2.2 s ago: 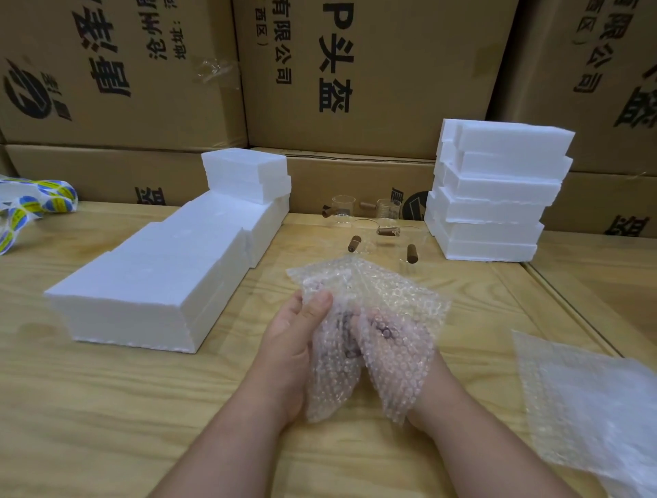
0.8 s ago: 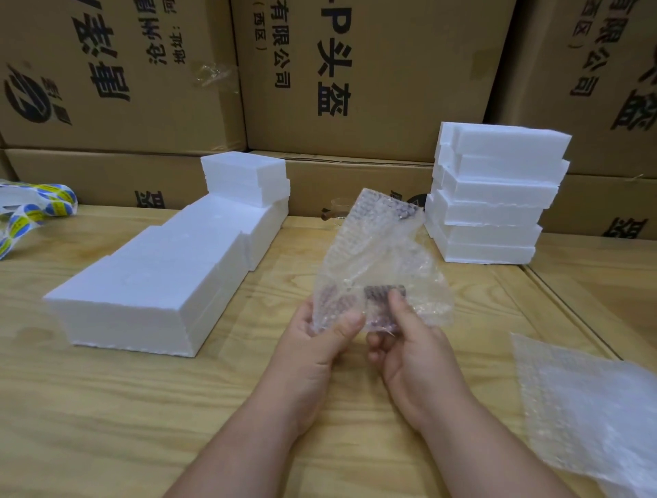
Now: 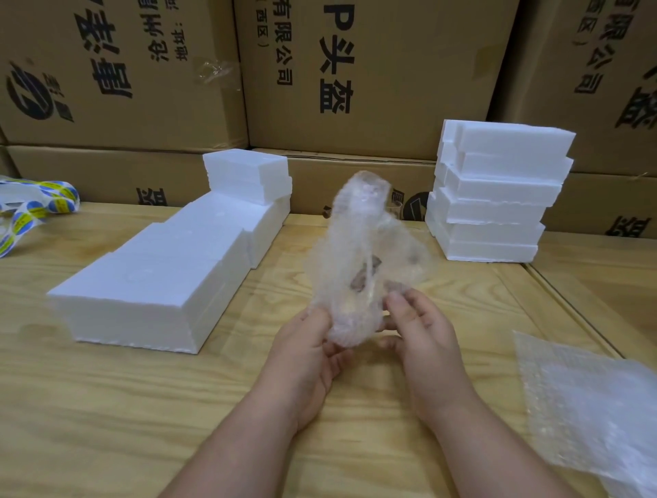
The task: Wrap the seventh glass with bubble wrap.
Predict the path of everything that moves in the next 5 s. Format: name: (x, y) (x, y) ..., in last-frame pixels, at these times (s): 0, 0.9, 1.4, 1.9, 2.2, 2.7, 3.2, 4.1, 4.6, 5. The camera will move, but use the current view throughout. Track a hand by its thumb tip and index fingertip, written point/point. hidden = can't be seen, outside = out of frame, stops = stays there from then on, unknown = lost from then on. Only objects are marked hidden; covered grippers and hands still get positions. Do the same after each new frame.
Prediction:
small glass cup with wooden handle: (355, 298) (387, 328) (345, 310) (378, 320) (364, 316) (360, 323) (375, 322) (361, 320) (369, 313) (354, 321)
bubble wrap sheet: (363, 262) (406, 339) (352, 313) (386, 317) (367, 314) (365, 327) (383, 317) (368, 321) (373, 308) (355, 319)
left hand: (342, 315)/(365, 308) (379, 325)/(383, 307) (367, 328)/(331, 296) (371, 325)/(367, 297) (383, 317)/(360, 294) (357, 330)/(361, 309) (372, 350)/(376, 297) (344, 337)/(350, 295) (370, 330)/(353, 284) (376, 347)/(347, 290)
right hand: (388, 296)/(378, 289) (381, 329)/(372, 334) (350, 329)/(343, 303) (380, 332)/(375, 338) (364, 330)/(354, 311) (366, 308)/(353, 307) (374, 338)/(364, 321) (342, 331)/(335, 309) (378, 306)/(379, 296) (414, 296)/(405, 306)

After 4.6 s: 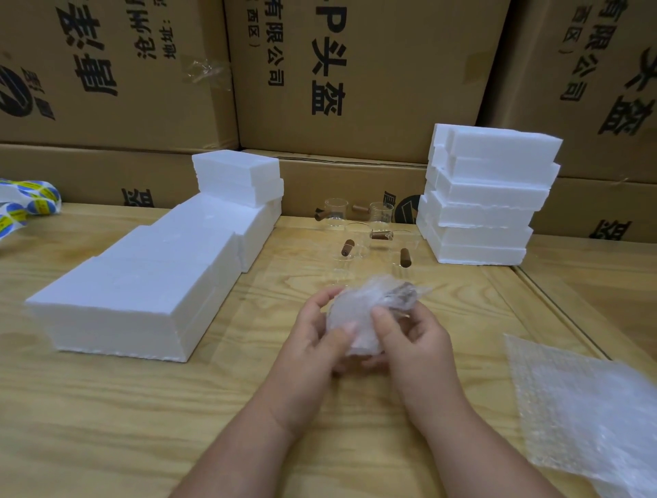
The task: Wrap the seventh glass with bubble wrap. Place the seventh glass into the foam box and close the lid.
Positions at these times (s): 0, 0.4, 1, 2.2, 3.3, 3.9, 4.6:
small glass cup with wooden handle: (363, 318) (348, 326) (313, 303) (324, 306) (318, 301) (320, 304) (261, 285)
bubble wrap sheet: (368, 313) (349, 324) (317, 298) (328, 302) (321, 298) (322, 301) (265, 280)
white foam box base: (501, 170) (501, 170) (501, 170) (501, 170) (481, 156) (485, 143) (380, 318)
white foam box lid: (504, 145) (504, 145) (504, 145) (489, 142) (486, 118) (506, 105) (386, 245)
left hand: (365, 336)/(347, 289) (371, 353)/(341, 295) (354, 319)/(308, 278) (365, 331)/(329, 288) (362, 325)/(325, 285) (359, 329)/(321, 287) (275, 278)/(248, 278)
right hand: (372, 312)/(374, 301) (408, 301)/(398, 311) (409, 271)/(403, 283) (495, 188)/(484, 135) (469, 183)/(473, 151) (485, 155)/(491, 133) (394, 361)/(371, 303)

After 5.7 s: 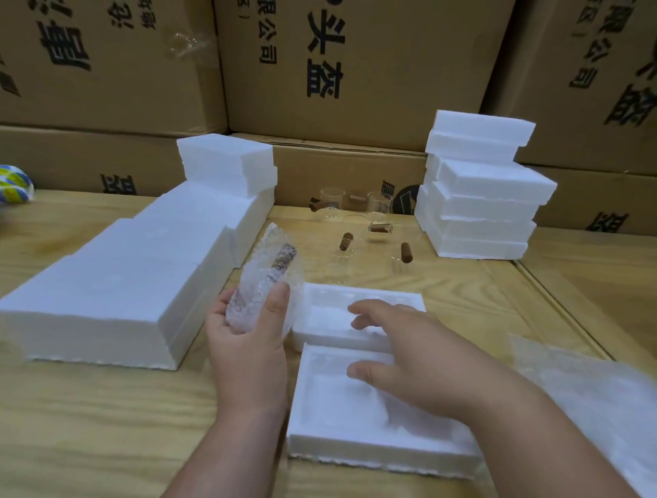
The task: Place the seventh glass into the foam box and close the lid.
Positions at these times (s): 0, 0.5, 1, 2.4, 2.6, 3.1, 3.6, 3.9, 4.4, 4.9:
small glass cup with wooden handle: (259, 291) (277, 291) (290, 290) (352, 359) (358, 355) (375, 346) stops
bubble wrap sheet: (265, 282) (283, 284) (296, 286) (351, 359) (359, 356) (380, 347) stops
white foam box base: (380, 411) (381, 397) (389, 387) (381, 395) (384, 392) (399, 383) (399, 370) (398, 368) (389, 376) (389, 376)
white foam box lid: (359, 313) (371, 312) (374, 307) (383, 300) (383, 300) (383, 300) (374, 291) (371, 279) (386, 273) (383, 297)
left hand: (285, 287)/(247, 283) (299, 294)/(261, 283) (311, 293)/(270, 276) (302, 310)/(339, 295) (300, 307)/(326, 290) (300, 309)/(314, 316) (308, 320)/(312, 309) (310, 320)/(293, 285) (288, 295)/(331, 294) (306, 318)/(328, 283)
right hand: (347, 367)/(342, 307) (350, 356)/(356, 333) (361, 355)/(357, 328) (320, 387)/(314, 316) (309, 356)/(311, 315) (437, 285)/(451, 291) (425, 302)/(445, 321) (422, 296)/(417, 296) (463, 272)/(443, 273) (462, 292)/(451, 261)

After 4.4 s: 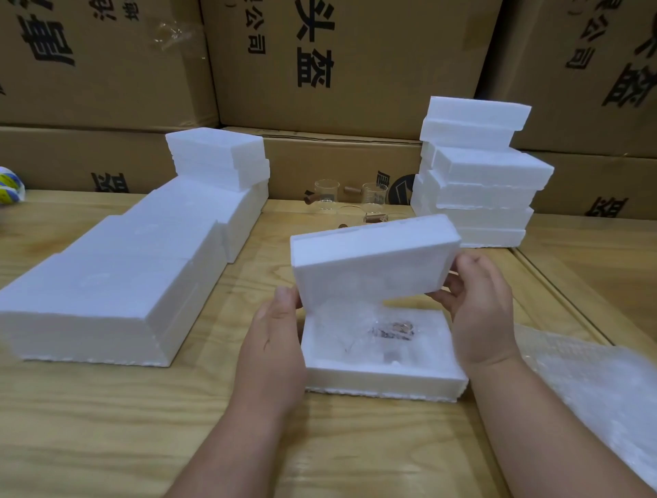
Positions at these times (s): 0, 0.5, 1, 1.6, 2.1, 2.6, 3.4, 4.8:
white foam box base: (382, 356) (382, 356) (382, 356) (382, 356) (382, 356) (380, 377) (387, 378) (261, 224)
white foam box lid: (375, 261) (371, 285) (371, 307) (376, 307) (384, 312) (382, 319) (381, 322) (280, 193)
left hand: (277, 286)/(323, 286) (297, 310)/(320, 274) (296, 290)/(305, 273) (294, 306)/(304, 266) (298, 328)/(311, 272) (303, 316)/(317, 271) (305, 310)/(302, 350) (239, 272)/(269, 268)
right hand: (457, 259)/(437, 260) (456, 279)/(445, 249) (419, 264)/(412, 267) (448, 236)/(434, 262) (421, 269)/(416, 286) (417, 271)/(411, 284) (425, 274)/(440, 295) (344, 210)/(325, 212)

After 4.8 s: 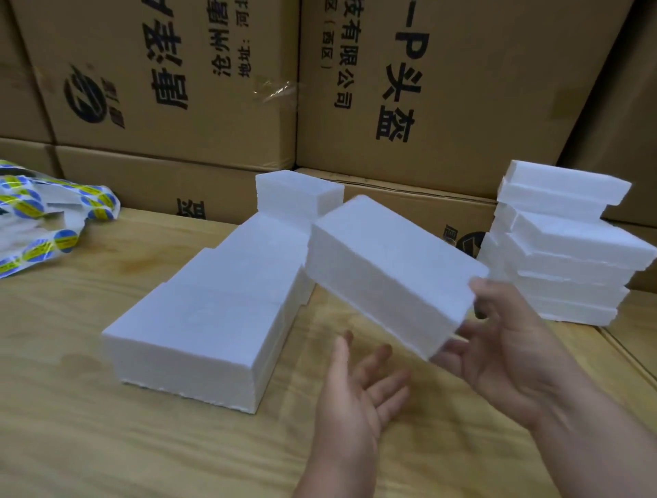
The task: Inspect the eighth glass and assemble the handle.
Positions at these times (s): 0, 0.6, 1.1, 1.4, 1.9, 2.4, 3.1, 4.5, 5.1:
white foam box base: (382, 293) (280, 227) stops
white foam box lid: (396, 261) (283, 197) (280, 202) stops
small glass cup with wooden handle: (473, 314) (473, 314) (473, 314) (473, 314) (473, 314) (474, 315) (483, 386) (440, 391) (438, 373)
left hand: (339, 330)/(356, 324) (371, 350)/(385, 337) (371, 348)/(379, 336) (375, 347)/(385, 340) (381, 356)/(395, 355) (386, 361)/(399, 356) (395, 368)/(406, 358) (441, 368)/(439, 389) (423, 364)/(434, 392)
right hand: (462, 286)/(430, 280) (307, 195)/(316, 210) (339, 224)/(347, 239) (408, 329)/(406, 348) (505, 338)/(502, 348) (475, 331)/(466, 304) (475, 392)/(471, 383) (483, 390)/(464, 391) (483, 390)/(463, 366)

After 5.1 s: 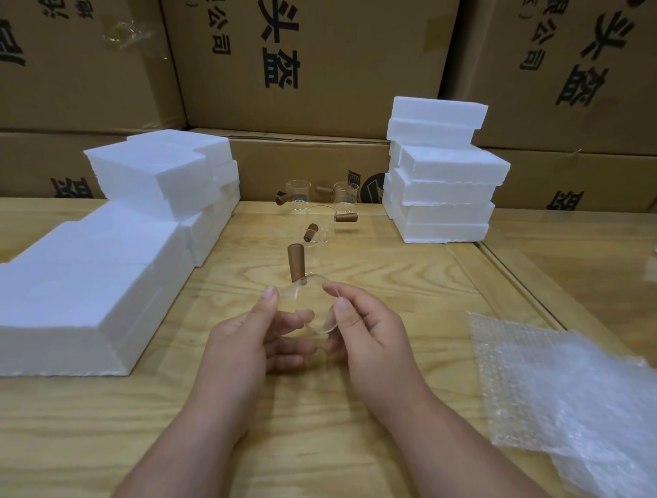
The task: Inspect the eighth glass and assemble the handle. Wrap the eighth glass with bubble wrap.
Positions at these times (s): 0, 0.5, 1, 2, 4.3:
small glass cup with wooden handle: (310, 300) (321, 314) (324, 325) (336, 341) hidden
left hand: (272, 289)/(303, 315) (323, 306)/(328, 330) (320, 331)/(320, 343) (319, 326)/(336, 364) (623, 445)/(603, 398)
right hand: (333, 302)/(318, 285) (355, 289)/(337, 308) (374, 276)/(353, 286) (349, 288)/(344, 308) unknown

